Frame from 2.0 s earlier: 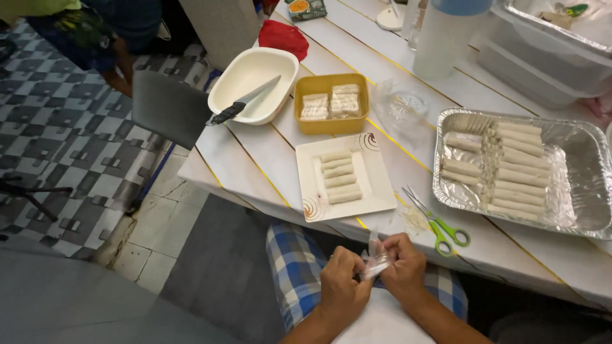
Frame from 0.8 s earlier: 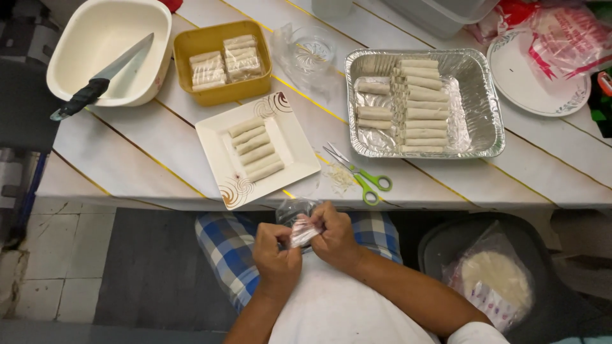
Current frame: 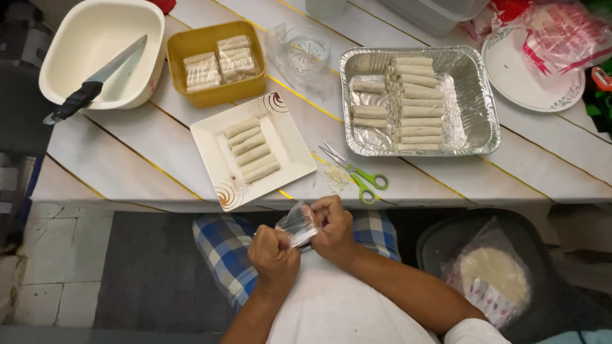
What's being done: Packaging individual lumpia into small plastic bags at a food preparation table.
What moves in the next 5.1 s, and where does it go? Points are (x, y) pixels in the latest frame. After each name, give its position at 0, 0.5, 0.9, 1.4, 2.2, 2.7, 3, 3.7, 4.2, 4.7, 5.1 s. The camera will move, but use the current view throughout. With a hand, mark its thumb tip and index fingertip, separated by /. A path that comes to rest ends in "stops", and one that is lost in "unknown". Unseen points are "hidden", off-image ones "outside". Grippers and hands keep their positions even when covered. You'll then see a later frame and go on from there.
small clear plastic bag: (297, 226) (291, 222) (276, 221) (245, 220) (217, 203) (217, 199) (216, 196) (233, 197) (244, 198) (246, 202) (247, 205)
lumpia roll: (262, 172) (262, 172) (262, 172) (262, 172) (253, 178) (255, 177) (263, 185) (261, 209) (263, 199) (256, 202) (251, 202)
left hand: (277, 240)/(282, 250) (280, 246)/(280, 243) (265, 233)/(263, 236) (230, 233)/(227, 236) (205, 216)/(199, 220) (207, 214)/(203, 217) (211, 212)/(205, 216) (233, 214)/(230, 218) (255, 213)/(252, 219) (248, 214)/(248, 218) (255, 225)/(251, 225)
right hand: (305, 211)/(316, 209) (297, 216)/(306, 212) (294, 222)/(293, 213) (276, 184)/(271, 172) (264, 177)/(265, 171) (265, 179)/(266, 170) (271, 191)/(272, 184) (265, 207)/(265, 194) (271, 197)/(274, 186) (266, 214)/(264, 194) (257, 217)/(261, 199)

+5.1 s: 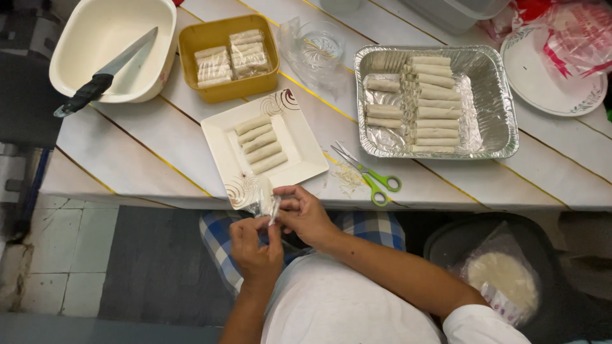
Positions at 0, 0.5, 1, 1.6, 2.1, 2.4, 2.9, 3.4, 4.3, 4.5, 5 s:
small clear plastic bag: (262, 200) (259, 203) (258, 203) (257, 210) (264, 211) (267, 208) (276, 210) stops
lumpia roll: (266, 197) (262, 200) (258, 199) (254, 206) (259, 205) (263, 201) (271, 202) (276, 213) stops
left hand: (270, 220)/(266, 220) (269, 228)/(269, 224) (265, 227)/(264, 225) (270, 236)/(268, 231) (278, 240)/(279, 238) (276, 241)/(275, 240) (253, 222)/(252, 222) (253, 219)/(253, 221) (251, 220)/(250, 225) (245, 219)/(246, 224) (245, 216)/(247, 223)
right hand: (272, 212)/(275, 194) (268, 215)/(278, 201) (273, 217)/(277, 191) (266, 221)/(270, 202) (264, 223)/(274, 208) (266, 223)/(275, 204) (276, 224)/(280, 203) (295, 212)/(295, 200) (296, 216)/(287, 219) (299, 215)/(287, 222) (291, 214)/(286, 208)

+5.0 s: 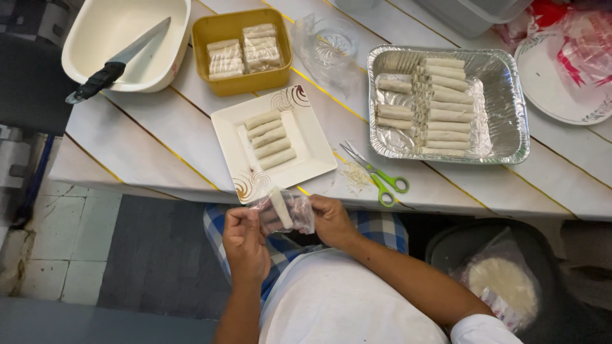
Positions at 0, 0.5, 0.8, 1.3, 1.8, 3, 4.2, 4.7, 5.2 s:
small clear plastic bag: (285, 211) (287, 212) (282, 213) (279, 219) (278, 220) (278, 227) (287, 232) stops
lumpia roll: (281, 209) (286, 210) (279, 211) (268, 212) (271, 214) (267, 223) (278, 230) (276, 230) (272, 228)
left hand: (252, 212)/(253, 219) (256, 209)/(257, 212) (245, 204)/(245, 211) (246, 208)/(245, 214) (245, 211)/(246, 218) (248, 223)/(247, 230) (262, 218)/(260, 222) (263, 222)/(260, 228) (256, 220)/(256, 227)
right hand: (297, 212)/(292, 206) (292, 220)/(288, 205) (289, 226)/(292, 226) (288, 234)/(283, 237) (291, 233)/(283, 238) (287, 246)/(295, 245) (297, 239)/(289, 242) (300, 246)/(286, 246) (302, 241)/(315, 246)

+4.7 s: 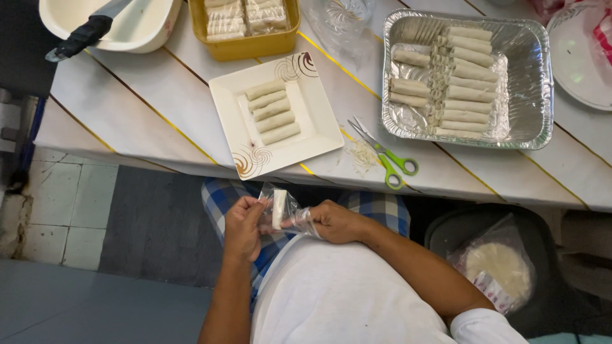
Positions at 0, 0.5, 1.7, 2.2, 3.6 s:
small clear plastic bag: (289, 212) (290, 210) (291, 213) (292, 212) (300, 221)
left hand: (264, 200)/(261, 206) (257, 198)/(257, 206) (260, 201)/(260, 205) (267, 199)/(268, 203) (274, 206)/(275, 210)
right hand: (304, 228)/(289, 227) (306, 222)/(318, 228) (299, 230)/(291, 228) (302, 224)/(298, 218) (303, 229)/(308, 238)

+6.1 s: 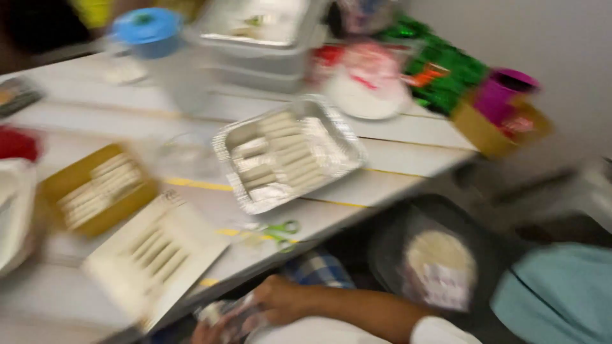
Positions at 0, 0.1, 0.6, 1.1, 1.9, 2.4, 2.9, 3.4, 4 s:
small clear plastic bag: (232, 313) (226, 313) (223, 330) (189, 343) outside outside (188, 335) (189, 339) (202, 334)
lumpia roll: (214, 314) (210, 317) (206, 338) outside outside outside outside outside outside
left hand: (229, 323)/(224, 317) (234, 330)/(226, 317) (215, 325)/(215, 310) (188, 333)/(191, 319) outside (154, 342)/(167, 338) (165, 337)/(173, 342) outside/(174, 342) (196, 341)/(193, 321)
right hand: (249, 329)/(231, 315) (236, 323)/(235, 322) (217, 326)/(240, 326) outside outside outside (194, 336)/(177, 340) outside outside/(201, 343)

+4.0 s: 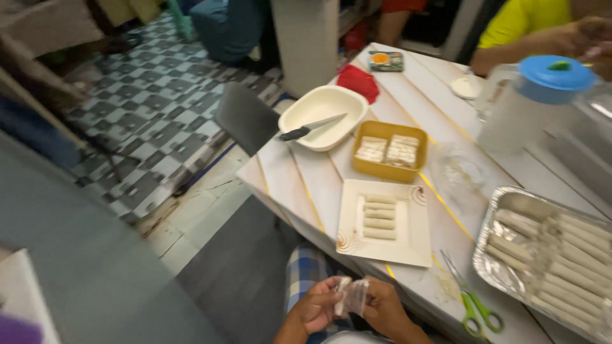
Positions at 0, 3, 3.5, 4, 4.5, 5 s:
small clear plastic bag: (351, 296) hidden hidden (447, 327) (479, 340) (465, 339)
lumpia roll: (341, 295) hidden hidden (437, 315) (468, 323) (458, 328)

